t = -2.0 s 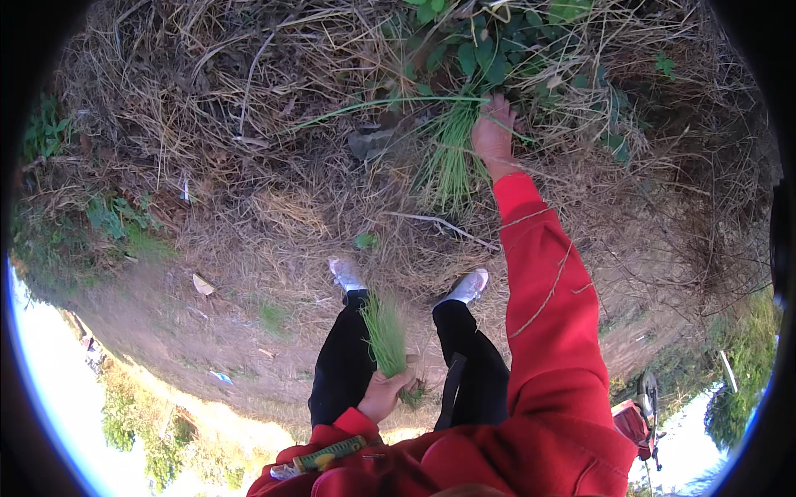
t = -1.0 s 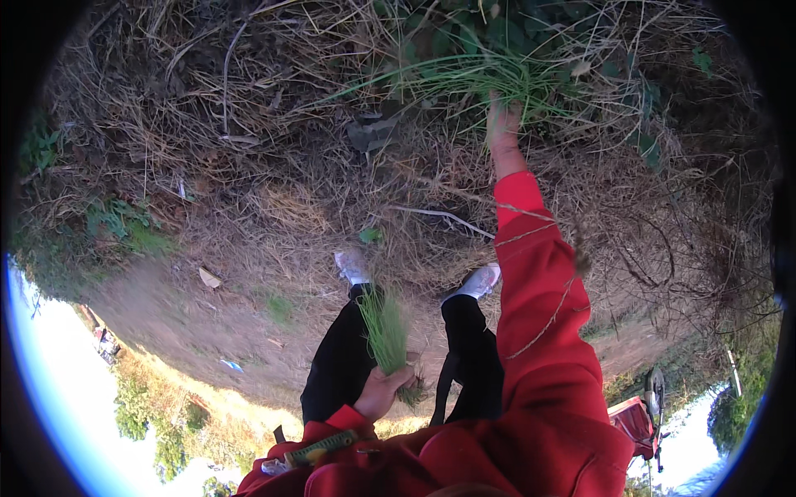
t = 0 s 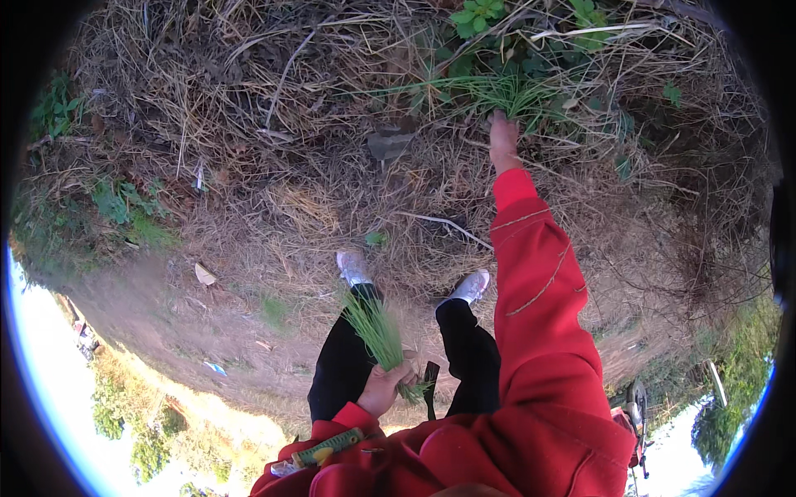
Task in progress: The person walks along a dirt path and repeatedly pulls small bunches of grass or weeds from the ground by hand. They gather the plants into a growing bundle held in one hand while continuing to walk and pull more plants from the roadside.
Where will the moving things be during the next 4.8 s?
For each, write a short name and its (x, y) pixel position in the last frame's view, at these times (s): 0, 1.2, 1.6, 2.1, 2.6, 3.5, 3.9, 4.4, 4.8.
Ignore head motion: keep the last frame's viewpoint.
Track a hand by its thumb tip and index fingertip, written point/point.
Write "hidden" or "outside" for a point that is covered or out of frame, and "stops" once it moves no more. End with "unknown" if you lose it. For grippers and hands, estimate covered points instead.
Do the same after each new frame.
bundle of green grass: (383, 340) (382, 423) outside outside outside outside outside outside outside
green grass clump with roots: (507, 97) (517, 332) outside outside outside outside outside outside outside
left hand: (409, 363)/(414, 356) (418, 432)/(415, 432) outside outside outside outside outside outside outside
right hand: (495, 108)/(491, 109) (511, 336)/(517, 345) (544, 462)/(541, 452) outside outside outside outside outside outside

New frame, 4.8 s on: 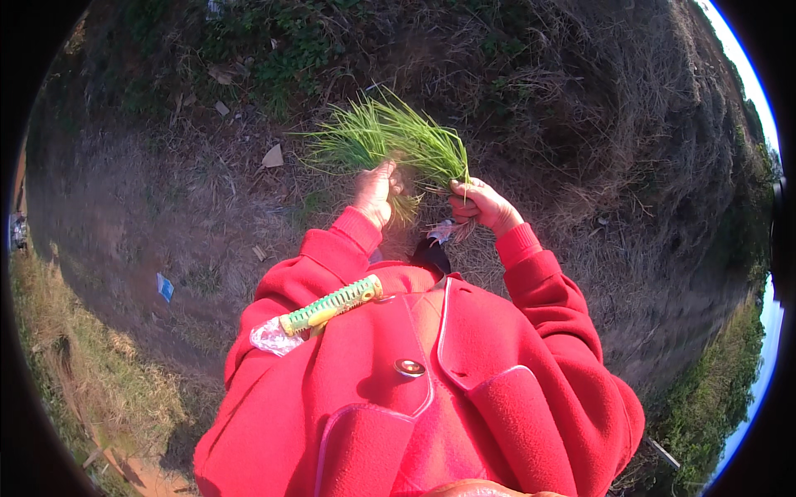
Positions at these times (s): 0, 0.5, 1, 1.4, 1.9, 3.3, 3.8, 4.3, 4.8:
bundle of green grass: (364, 149) (370, 151) (358, 150) (342, 151) (362, 147) (387, 154) (340, 160) (382, 149) (392, 144)
green grass clump with roots: (438, 149) (434, 156) (445, 153) (471, 150) (464, 146) (448, 166) (478, 151) (467, 152) (444, 168)
left hand: (388, 159)/(396, 158) (391, 160)/(396, 162) (389, 156)/(391, 161) (370, 149)/(372, 158) (395, 153)/(400, 157) (417, 169)/(418, 171) (375, 158)/(373, 173) (412, 161)/(413, 167) (420, 167)/(420, 158)
right hand: (454, 181)/(465, 194) (449, 187)/(459, 196) (458, 185)/(465, 196) (485, 177)/(491, 189) (477, 179)/(473, 187) (462, 198)/(466, 206) (489, 178)/(484, 185) (477, 179)/(470, 188) (454, 196)/(452, 204)

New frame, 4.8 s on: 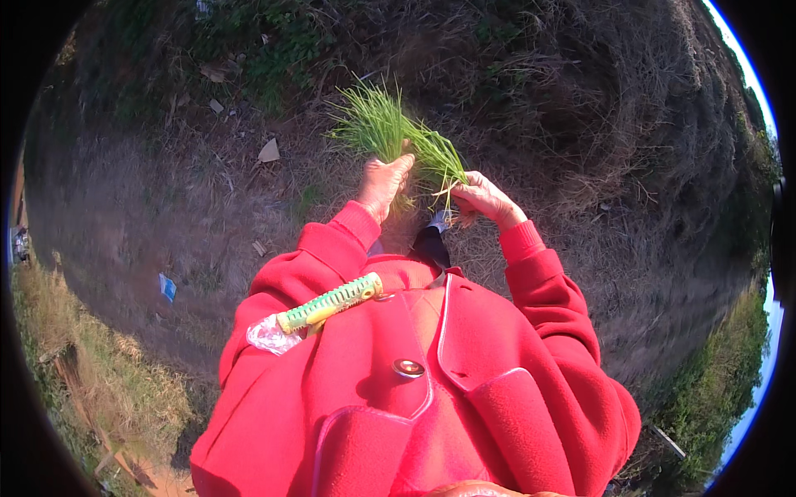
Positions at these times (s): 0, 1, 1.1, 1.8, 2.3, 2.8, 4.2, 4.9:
bundle of green grass: (383, 134) (378, 140) (381, 139) (368, 142) (360, 152) (361, 152) (371, 137) (354, 152)
green grass clump with roots: (438, 157) (427, 165) (427, 163) (441, 148) (451, 139) (448, 134) (413, 176) hidden
left hand: (412, 156)/(412, 148) (403, 161)/(404, 163) (404, 161)/(403, 163) (397, 153)/(396, 164) (379, 149)/(388, 161) (392, 158)/(396, 161) (404, 157)/(402, 155) (374, 168)/(378, 173)
right hand: (449, 186)/(447, 193) (435, 185)/(427, 187) (435, 184)/(427, 186) (454, 176)/(448, 172) (461, 167)/(461, 177) (461, 164)/(459, 172) (444, 193)/(443, 197) (396, 174)/(384, 167)

